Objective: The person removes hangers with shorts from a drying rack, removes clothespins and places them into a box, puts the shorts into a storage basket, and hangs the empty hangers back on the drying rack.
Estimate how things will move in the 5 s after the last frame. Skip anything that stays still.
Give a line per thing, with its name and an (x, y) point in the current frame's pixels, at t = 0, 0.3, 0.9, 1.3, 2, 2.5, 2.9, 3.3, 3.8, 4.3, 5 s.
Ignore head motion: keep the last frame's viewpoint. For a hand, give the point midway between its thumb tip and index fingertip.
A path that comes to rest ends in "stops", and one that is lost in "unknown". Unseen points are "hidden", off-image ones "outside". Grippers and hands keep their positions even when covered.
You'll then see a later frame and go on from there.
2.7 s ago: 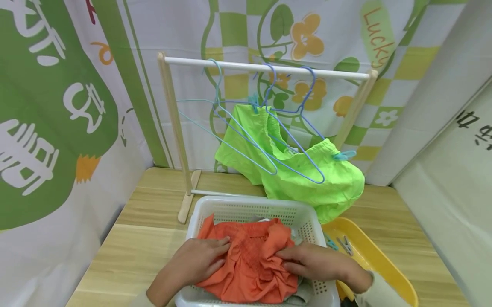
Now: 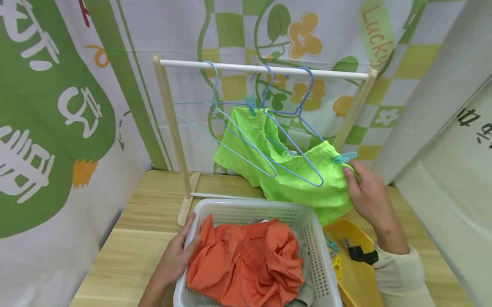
neon green shorts: (289, 168) (290, 169) (297, 172) (306, 171) (315, 177) (321, 178) (318, 184) (314, 194) (308, 205) (304, 217) (308, 223)
blue wire hanger: (296, 132) (297, 133) (304, 132) (317, 130) (327, 134) (332, 135) (331, 146) (325, 160) (317, 171) (305, 185) (313, 200)
teal clothespin: (344, 158) (349, 157) (361, 157) (375, 158) (389, 165) (397, 169) (396, 180) (387, 193) (374, 202) (362, 211) (375, 228)
teal clothespin: (251, 105) (252, 107) (258, 109) (268, 102) (276, 107) (278, 105) (278, 117) (274, 133) (268, 146) (259, 162) (263, 174)
right hand: (345, 168) (349, 167) (361, 165) (376, 167) (390, 172) (395, 175) (396, 186) (388, 199) (376, 209) (364, 220) (379, 236)

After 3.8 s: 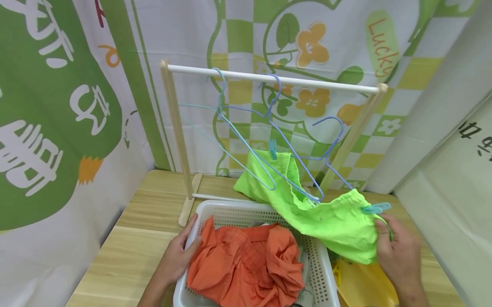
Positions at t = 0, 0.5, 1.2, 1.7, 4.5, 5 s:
neon green shorts: (311, 210) (305, 221) (309, 228) (315, 234) (263, 252) (268, 251)
blue wire hanger: (320, 177) (308, 190) (315, 205) (324, 218) (272, 233) (271, 237)
teal clothespin: (376, 209) (363, 218) (376, 235) (388, 252) (339, 244) (340, 246)
teal clothespin: (273, 149) (264, 165) (267, 178) (270, 189) (210, 223) (209, 232)
left hand: (204, 223) (204, 223) (204, 223) (204, 223) (183, 224) (209, 239)
right hand: (377, 216) (365, 227) (380, 243) (387, 255) (343, 251) (344, 251)

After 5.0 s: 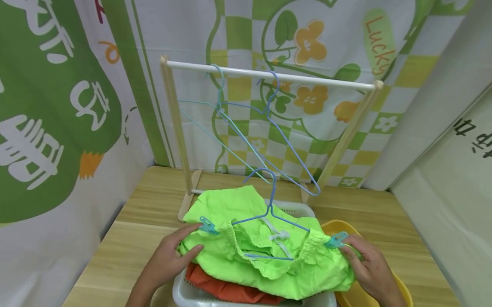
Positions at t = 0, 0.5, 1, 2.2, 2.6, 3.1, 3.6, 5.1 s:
teal clothespin: (336, 240) (335, 245) (330, 244) (341, 238) (352, 235) (348, 242) hidden hidden
left hand: (208, 234) (213, 241) (213, 245) stops
right hand: (339, 245) (339, 247) (336, 237) (348, 233) (360, 231) (350, 238) (348, 238) (228, 226)

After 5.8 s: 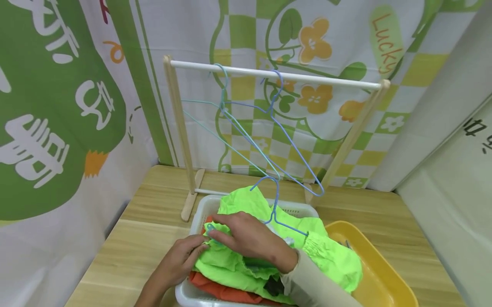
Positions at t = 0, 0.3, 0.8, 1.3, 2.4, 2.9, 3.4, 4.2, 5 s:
teal clothespin: (211, 230) (211, 228) (209, 233) hidden (241, 226) (302, 212) (345, 229) (360, 250) hidden
right hand: (212, 228) (210, 231) (209, 234) (207, 232) (239, 219) (303, 209) (344, 225) (359, 248) (349, 245)

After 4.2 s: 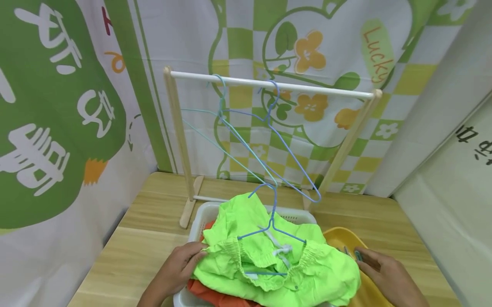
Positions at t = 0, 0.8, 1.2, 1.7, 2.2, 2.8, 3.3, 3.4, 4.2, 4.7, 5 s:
left hand: (213, 253) (212, 253) (213, 254) (214, 255) (216, 260) (220, 255) (229, 249) (230, 248) (235, 248) (234, 245) (229, 243)
right hand: (357, 253) (346, 251) (336, 261) (344, 259) (349, 258) (343, 255) (339, 254) (341, 254) (327, 260) (334, 264) (346, 258)

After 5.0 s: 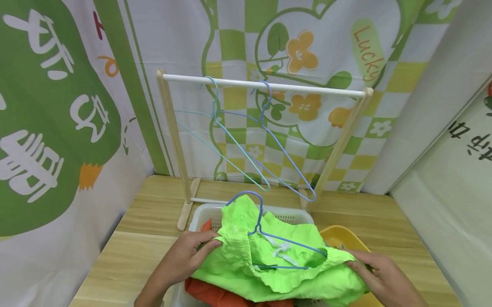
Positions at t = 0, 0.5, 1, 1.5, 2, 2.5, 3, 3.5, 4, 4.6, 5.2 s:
blue wire hanger: (261, 246) (254, 242) (249, 239) (246, 242) (255, 248) (259, 257) (260, 257) (260, 255) (280, 255) (308, 252) (338, 252)
left hand: (225, 245) (219, 245) (215, 243) (214, 244) (221, 249) (226, 252) (226, 250) (226, 248) (227, 253) (221, 253) (220, 262)
right hand: (342, 256) (359, 248) (364, 252) (346, 259) (326, 262) (347, 259) (340, 272) (340, 267) (366, 266) (396, 265) (442, 271)

